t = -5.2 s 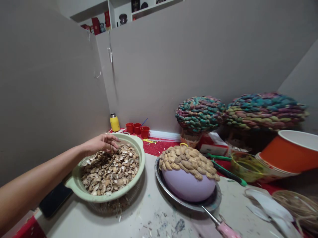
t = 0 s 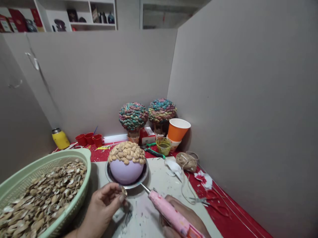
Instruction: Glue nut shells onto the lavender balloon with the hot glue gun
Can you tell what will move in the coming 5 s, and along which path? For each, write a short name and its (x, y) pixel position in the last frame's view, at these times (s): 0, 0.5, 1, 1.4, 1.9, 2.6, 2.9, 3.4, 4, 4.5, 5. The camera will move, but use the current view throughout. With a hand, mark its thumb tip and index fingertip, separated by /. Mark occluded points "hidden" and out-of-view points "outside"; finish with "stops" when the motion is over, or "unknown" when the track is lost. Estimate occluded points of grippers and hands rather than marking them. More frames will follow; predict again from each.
pink hot glue gun: (172, 217) (167, 236) (166, 237) (166, 237) (165, 235) (165, 234) (164, 231) (164, 232) (164, 233) stops
tan nut shell: (124, 191) (128, 201) (129, 203) (129, 204) (129, 205) (129, 205) (129, 203) (127, 201) (126, 200) (130, 205) (129, 205)
left hand: (125, 194)/(122, 194) (127, 207)/(126, 203) (127, 210)/(128, 206) (126, 210)/(128, 206) (126, 211)/(128, 206) (126, 212)/(129, 205) (125, 209)/(127, 204) (124, 208)/(126, 202) (124, 206)/(125, 200) (127, 210)/(129, 205) (126, 210)/(128, 205)
right hand: (165, 231)/(165, 230) outside outside outside outside (151, 235)/outside (151, 229)/outside (152, 232)/outside (152, 233)/outside (153, 233)/outside (153, 236)/outside

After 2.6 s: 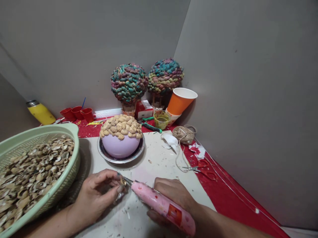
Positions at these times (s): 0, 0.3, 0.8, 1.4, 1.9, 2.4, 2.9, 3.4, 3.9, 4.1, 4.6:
pink hot glue gun: (160, 204) (159, 203) (159, 202) (158, 205) (160, 205) (159, 207) (160, 206) (158, 205) (157, 204) (157, 202) (171, 167)
tan nut shell: (123, 181) (122, 179) (121, 178) (120, 176) (123, 180) (123, 180) (122, 177) (120, 176) (120, 175) stops
left hand: (119, 187)/(122, 182) (118, 185)/(120, 181) (118, 184)/(119, 180) (117, 182)/(118, 177) (120, 186)/(122, 181) (120, 185)/(121, 181) (120, 183)/(120, 180) (118, 182)/(119, 178) (119, 180)/(119, 177) stops
right hand: (146, 208)/(155, 207) (146, 204)/(158, 210) (147, 205)/(160, 210) (147, 209)/(161, 212) (149, 208)/(161, 211) (149, 213)/(162, 211) (148, 210)/(162, 210) (146, 209)/(158, 208) (147, 209)/(158, 206) (144, 205)/(156, 206) (164, 171)/(175, 179)

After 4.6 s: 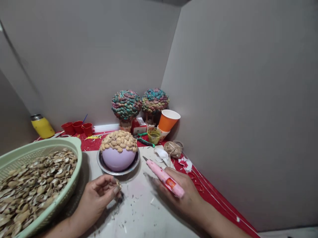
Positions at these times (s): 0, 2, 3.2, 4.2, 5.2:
pink hot glue gun: (164, 178) (165, 187) stops
right hand: (158, 180)/(167, 188) (120, 135)/(117, 130) (121, 136)/(119, 131) stops

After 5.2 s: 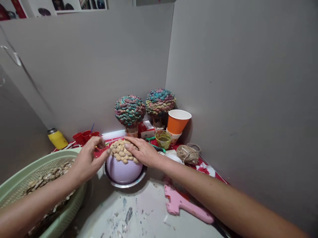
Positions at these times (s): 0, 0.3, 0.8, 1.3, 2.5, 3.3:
pink hot glue gun: (180, 202) (180, 202) (180, 202) (180, 202) (180, 202) (174, 199)
left hand: (110, 150)/(107, 149) (119, 163)/(116, 140) (119, 161)/(120, 140) (120, 161)/(119, 140) unknown
right hand: (125, 145)/(124, 138) (125, 145)/(123, 139) (126, 145)/(123, 139) (127, 145)/(124, 135) (129, 155)/(127, 137) (187, 214)/(175, 193)

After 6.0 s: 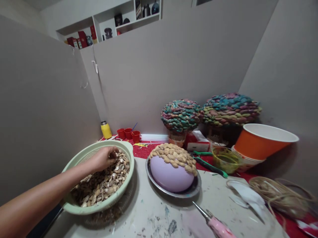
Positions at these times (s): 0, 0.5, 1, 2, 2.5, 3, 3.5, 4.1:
tan nut shell: hidden hidden outside (191, 203) stops
left hand: (116, 162)/(120, 157) (116, 154)/(118, 152) outside/(194, 233) (192, 206)/(188, 196) (189, 202)/(185, 194) (190, 205)/(186, 197) (191, 205)/(186, 197) (191, 205)/(185, 195)

